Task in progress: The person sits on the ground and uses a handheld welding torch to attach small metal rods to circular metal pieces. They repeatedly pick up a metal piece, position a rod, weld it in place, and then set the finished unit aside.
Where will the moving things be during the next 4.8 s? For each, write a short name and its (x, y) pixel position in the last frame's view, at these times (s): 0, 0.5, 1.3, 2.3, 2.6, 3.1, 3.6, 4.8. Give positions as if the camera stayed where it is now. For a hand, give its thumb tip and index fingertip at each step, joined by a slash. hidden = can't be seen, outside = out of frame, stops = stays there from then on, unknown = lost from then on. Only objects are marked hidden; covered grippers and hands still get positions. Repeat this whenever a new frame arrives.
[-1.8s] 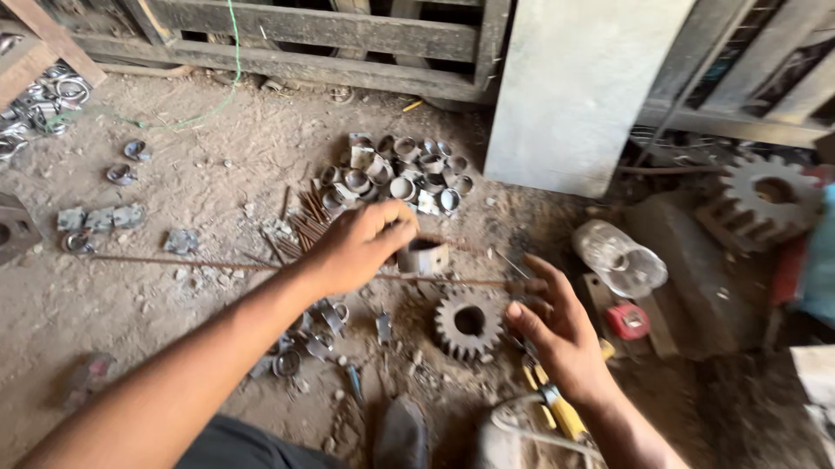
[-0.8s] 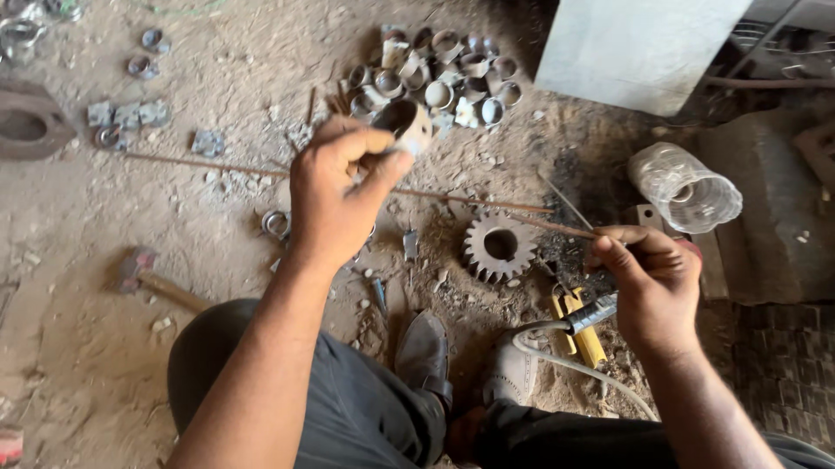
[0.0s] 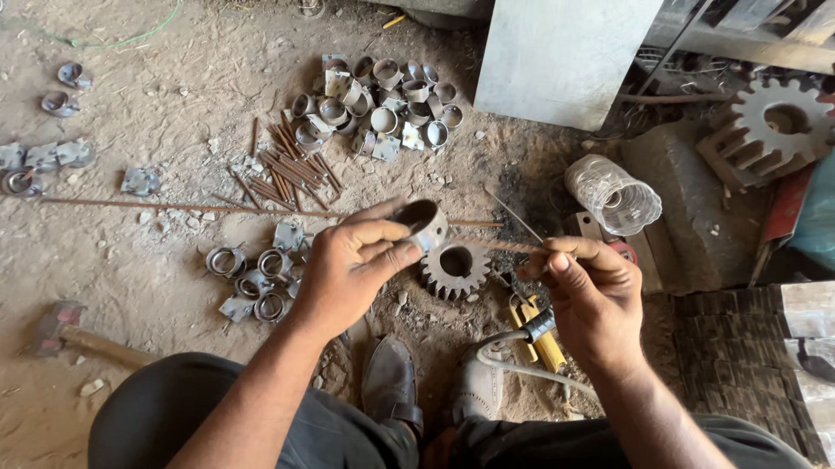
round metal collar with base plate: (420, 225) (422, 231) (421, 239) (413, 245) (407, 242) (405, 241) (423, 245) (455, 284)
short rusty metal rod: (509, 246) (500, 246) (479, 269) (444, 292) (439, 293) (435, 295) (450, 301) (465, 331)
left hand: (414, 250)/(416, 233) (426, 264)/(419, 249) (427, 274)/(409, 224) (409, 243)/(424, 241) (405, 241)/(417, 236) (407, 248)/(415, 233) (430, 252)/(435, 241) (458, 303)/(453, 264)
right hand: (560, 263)/(553, 245) (551, 262)/(545, 249) (508, 288)/(506, 275) (488, 277)/(484, 267) (630, 209)/(623, 222) (621, 195)/(621, 195) (614, 213)/(619, 207) (506, 284)/(491, 263)

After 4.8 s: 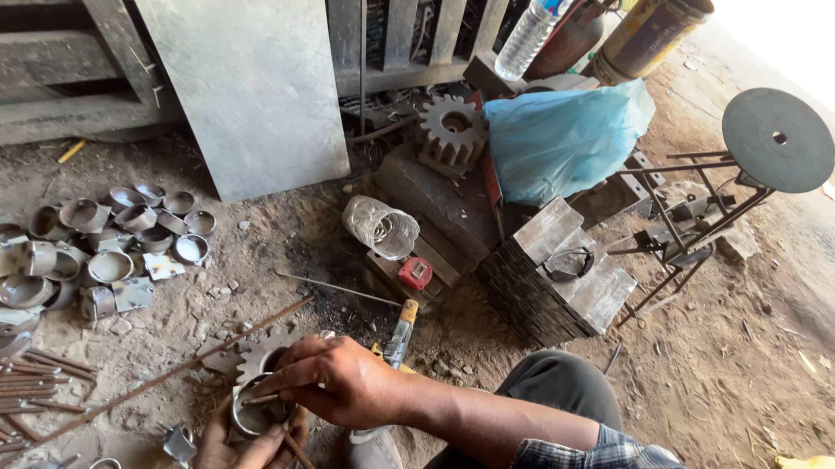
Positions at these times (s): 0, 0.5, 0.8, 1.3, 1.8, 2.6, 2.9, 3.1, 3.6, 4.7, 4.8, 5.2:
round metal collar with base plate: (260, 409) (256, 405) (250, 414) (227, 365) (172, 375) (166, 380) (167, 380) (166, 381) (176, 382) (167, 382) (171, 381) (197, 392)
short rusty metal rod: (295, 449) (295, 449) (292, 424) (284, 367) (224, 408) (226, 411) (224, 417) (224, 419) (221, 409) (223, 420) stops
thin shiny metal ring: (261, 395) (252, 378) (248, 369) (241, 356) (182, 382) (178, 385) (178, 383) (177, 384) (183, 393) (168, 383) (170, 384) (201, 394)
left hand: (272, 427)/(247, 389) (273, 421)/(246, 377) (260, 402)/(236, 376) (244, 396)/(220, 364) (184, 393)/(174, 356) (187, 403)/(130, 350) (178, 400)/(150, 351) (180, 402)/(149, 348) (199, 410)/(152, 342) (183, 406)/(141, 346) (186, 408)/(143, 343) (215, 423)/(169, 356)
right hand: (287, 398)/(260, 389) (298, 415)/(273, 420) (291, 425)/(275, 428) (303, 379)/(287, 367) (265, 434)/(261, 443) (272, 428)/(264, 440) (270, 437)/(259, 446) (269, 438)/(259, 445) (263, 439)/(255, 437) (266, 443)/(252, 439) (266, 443)/(252, 439) (259, 448)/(249, 444)

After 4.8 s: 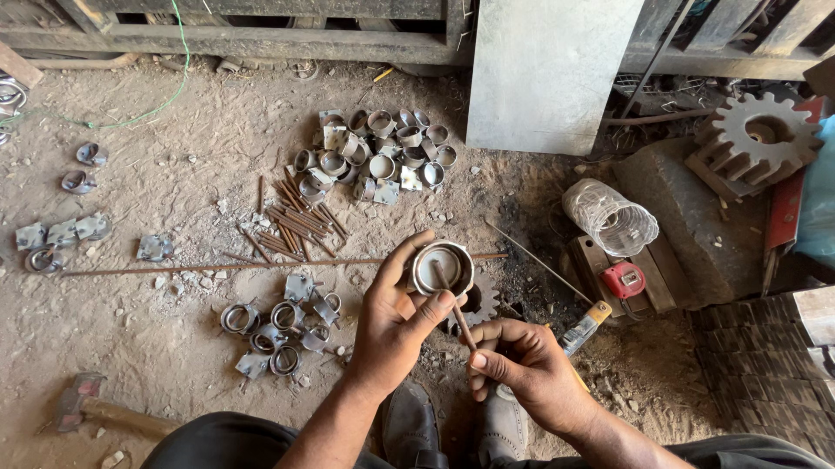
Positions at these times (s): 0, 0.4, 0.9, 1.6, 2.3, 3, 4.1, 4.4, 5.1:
round metal collar with base plate: (442, 270) (452, 286) (424, 273) (438, 269) (447, 271) (446, 273) (446, 270) (447, 273) (450, 276)
short rusty metal rod: (461, 318) (461, 319) (449, 311) (462, 317) (457, 297) stops
thin shiny metal ring: (441, 271) (454, 290) (432, 285) (445, 283) (454, 282) (447, 276) (453, 284) stops
left hand: (449, 295)/(431, 233) (457, 317)/(442, 250) (434, 297)/(409, 241) (448, 298)/(426, 238) (454, 300)/(434, 236) (454, 301)/(432, 238) (455, 304)/(429, 234) (456, 304)/(430, 237) (458, 308)/(432, 242)
right hand: (478, 355)/(466, 345) (471, 355)/(462, 347) (471, 347)/(463, 352) (475, 344)/(465, 338) (479, 333)/(457, 350) (474, 343)/(449, 346) (478, 335)/(456, 347) (470, 332)/(454, 327) (474, 331)/(462, 338)

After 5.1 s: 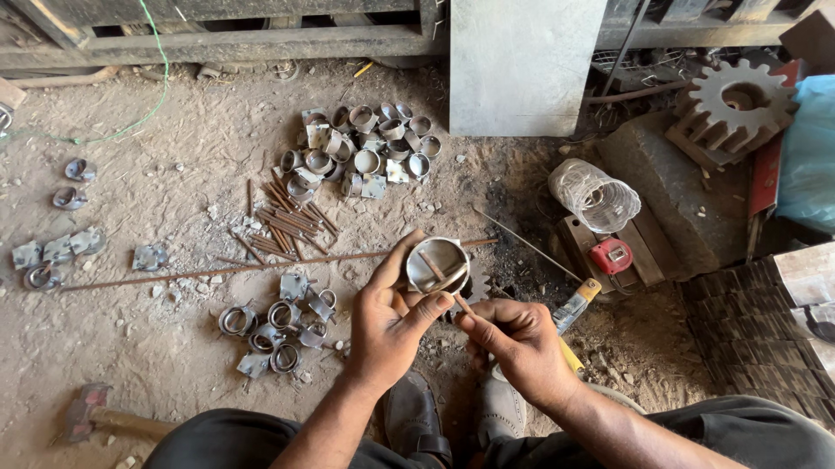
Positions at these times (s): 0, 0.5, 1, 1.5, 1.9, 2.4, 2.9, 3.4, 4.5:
round metal collar with base plate: (437, 266) (453, 268) (446, 270) (433, 264) (431, 262) (426, 258) (434, 263) (456, 285) (422, 260)
short rusty metal rod: (451, 288) (471, 291) (464, 287) (453, 283) (450, 284) (450, 288) (450, 287) (464, 302) (439, 286)
thin shiny metal ring: (445, 278) (458, 282) (454, 283) (440, 276) (438, 271) (433, 265) (433, 266) (456, 297) (426, 271)
left hand: (447, 296)/(419, 233) (464, 296)/(436, 236) (458, 300)/(429, 235) (443, 288)/(420, 230) (439, 287)/(417, 230) (433, 283)/(412, 229) (443, 295)/(414, 229) (456, 314)/(441, 254) (440, 286)/(410, 232)
right hand: (467, 319)/(457, 327) (491, 318)/(486, 337) (491, 323)/(478, 328) (479, 316)/(463, 323) (479, 320)/(460, 325) (479, 319)/(455, 320) (470, 323)/(449, 320) (471, 316)/(455, 319) (466, 311)/(460, 314)

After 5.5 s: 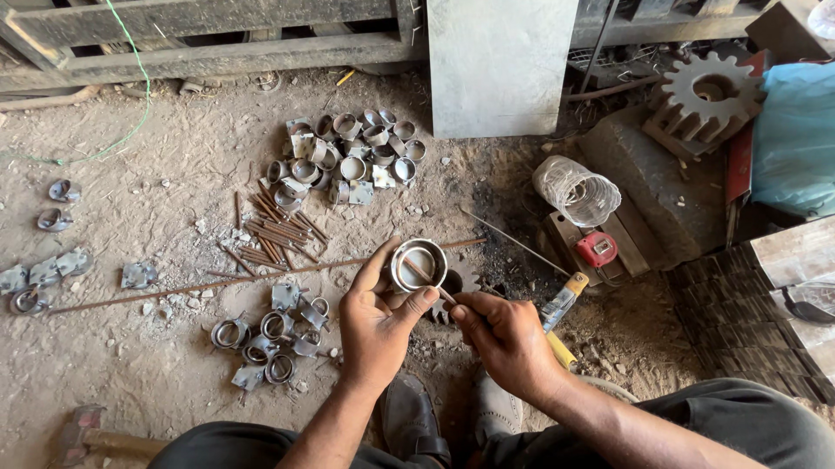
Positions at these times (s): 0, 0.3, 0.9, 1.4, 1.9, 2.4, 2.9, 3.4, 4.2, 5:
left hand: (431, 288)/(398, 239) (434, 293)/(402, 237) (435, 295)/(402, 238) (432, 296)/(401, 242) (434, 300)/(402, 241) (432, 296)/(400, 243) (433, 299)/(400, 244) (441, 306)/(408, 248) (435, 308)/(408, 243) (422, 290)/(399, 237)
right hand: (456, 310)/(453, 310) (453, 310)/(450, 322) (454, 314)/(446, 326) (453, 317)/(444, 326) (457, 318)/(444, 328) (458, 315)/(444, 331) (459, 308)/(448, 333) (455, 314)/(440, 325) (464, 318)/(453, 340) (456, 321)/(446, 317)

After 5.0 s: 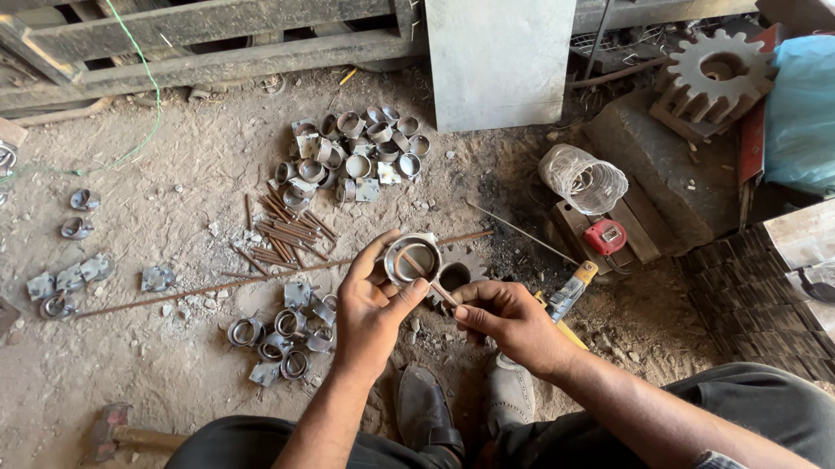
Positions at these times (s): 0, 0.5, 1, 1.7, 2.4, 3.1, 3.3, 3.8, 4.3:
round metal collar with base plate: (412, 259) (419, 257) (452, 277) (459, 237) (464, 236) (463, 247) (466, 254) (466, 270) (458, 278)
short rusty metal rod: (432, 283) (436, 287) (451, 279) (471, 267) (476, 257) hidden hidden hidden hidden
thin shiny metal ring: (414, 262) (422, 264) (438, 254) (460, 240) (464, 239) (463, 254) (464, 263) hidden hidden
left hand: (422, 283)/(398, 232) (420, 262)/(400, 230) (445, 281)/(438, 267) (461, 239)/(448, 220) (472, 243)/(466, 210) (463, 252)/(462, 228) (464, 258)/(462, 237) (467, 271)/(464, 255) (457, 278)/(454, 270)
right hand: (459, 314)/(449, 310) (490, 288)/(487, 265) (491, 295)/(492, 277) (478, 280)/(479, 267) (483, 271)/(478, 274) (474, 278)/(472, 266) (470, 285)/(469, 273) (466, 296)/(461, 285) (475, 290)/(474, 282)

